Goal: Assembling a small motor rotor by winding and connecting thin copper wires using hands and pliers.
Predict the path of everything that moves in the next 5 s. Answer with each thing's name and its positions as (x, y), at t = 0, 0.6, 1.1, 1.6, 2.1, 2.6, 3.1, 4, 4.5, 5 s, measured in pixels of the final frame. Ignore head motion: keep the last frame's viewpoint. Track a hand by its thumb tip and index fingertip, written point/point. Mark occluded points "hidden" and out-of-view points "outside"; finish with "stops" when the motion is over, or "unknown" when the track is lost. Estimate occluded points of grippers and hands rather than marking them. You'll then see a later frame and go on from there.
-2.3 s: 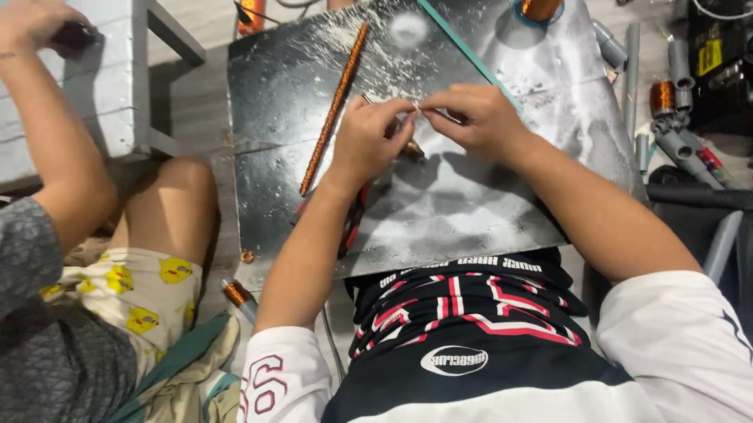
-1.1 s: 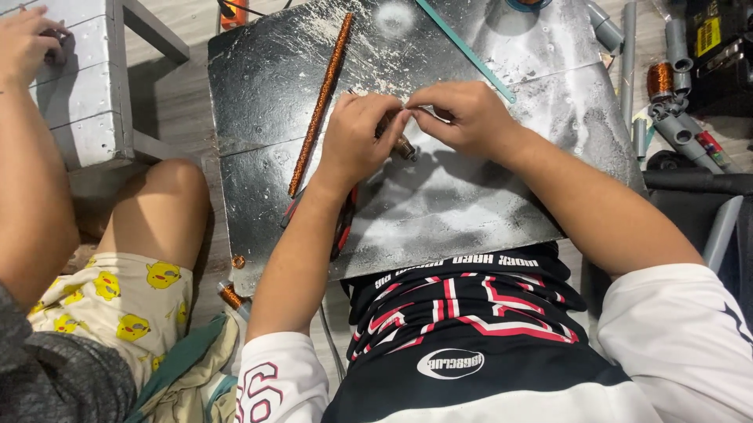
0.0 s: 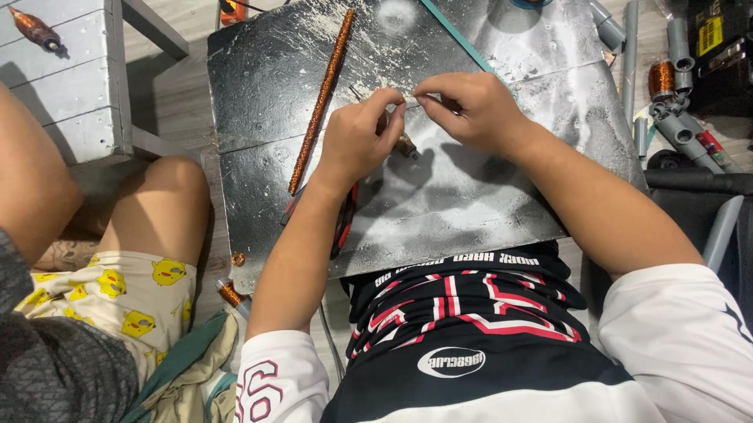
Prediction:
right hand: (425, 101)/(417, 94) (424, 105)/(417, 99) (418, 107)/(411, 101) (421, 103)/(415, 97) (412, 103)/(405, 101) (411, 107)/(409, 103) (413, 110)/(411, 106) (413, 113)/(408, 107) stops

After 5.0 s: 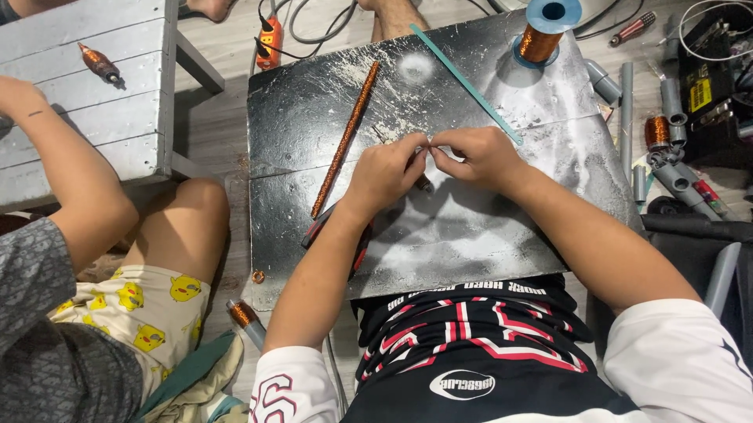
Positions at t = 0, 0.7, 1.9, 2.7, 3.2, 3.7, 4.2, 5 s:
black smartphone: hidden hidden hidden (252, 266) (258, 263) (262, 272) (268, 279) (264, 271)
left hand: (422, 154)/(424, 142) (177, 182)/(173, 176) (262, 258)/(272, 251) (252, 274)/(270, 262) (249, 277)/(274, 259) (242, 284)/(269, 259) (244, 288)/(264, 260) (245, 280)/(262, 256)

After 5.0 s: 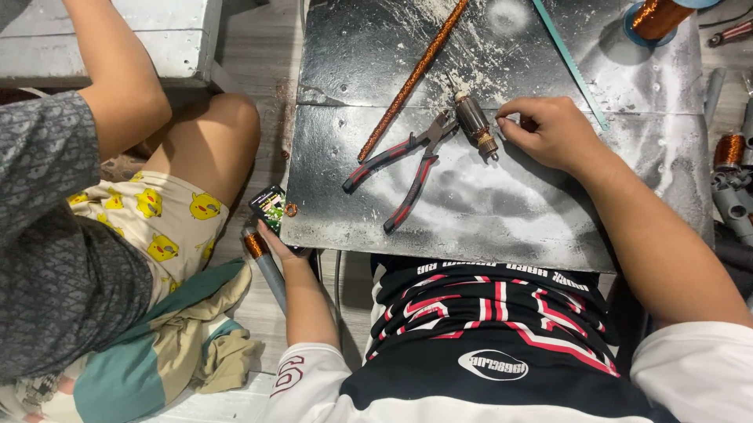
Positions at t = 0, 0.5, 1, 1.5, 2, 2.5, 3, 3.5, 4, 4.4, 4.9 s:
small thin wire piece: (498, 118) (494, 123) (497, 117) (497, 119) (497, 120) (495, 120) (494, 118) (494, 117) (493, 119) (500, 111) (519, 100)
black smartphone: (277, 214) (276, 208) (273, 209) (271, 214) (269, 212) (264, 199) (266, 200) (265, 202) (286, 184) hidden hidden
left hand: (256, 219)/(276, 199) (263, 215)/(292, 198) (253, 217)/(292, 199) (248, 221)/(285, 203) (242, 217)/(270, 192) (242, 203)/(267, 176) (251, 205)/(267, 186) (237, 205)/(269, 187) (280, 180)/(284, 194) (274, 178)/(269, 177) (403, 125)/(404, 123)
right hand: (504, 122)/(499, 115) (501, 125)/(495, 118) (505, 122)/(498, 114) (504, 124)/(500, 116) (505, 125)/(499, 116) (502, 123)/(497, 116) (501, 123)/(496, 115) (501, 122)/(497, 115) (499, 125)/(494, 116) (508, 116)/(503, 110) (529, 96)/(515, 94)

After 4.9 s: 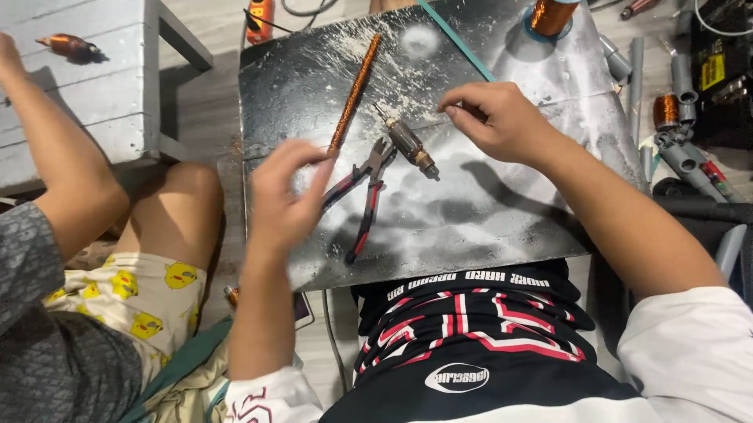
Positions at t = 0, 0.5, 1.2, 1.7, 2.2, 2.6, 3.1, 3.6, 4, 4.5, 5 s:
small thin wire piece: (444, 109) (438, 105) (436, 111) stops
left hand: (334, 159)/(335, 157) (429, 105)/(435, 102) (432, 117)/(433, 116) (431, 117)/(435, 116) (426, 116)/(429, 115) (422, 115)/(425, 113) (423, 113)/(427, 114) (426, 118)/(427, 115) (426, 115)/(428, 108) (425, 120)/(426, 114) (423, 113)/(425, 106)
right hand: (452, 104)/(439, 104) (448, 107)/(439, 106) (442, 112)/(437, 109) (435, 115)/(430, 111) (438, 109)/(434, 108) (439, 109)/(437, 108) (435, 112)/(430, 109) (435, 113)/(427, 109) (432, 122)/(434, 104) stops

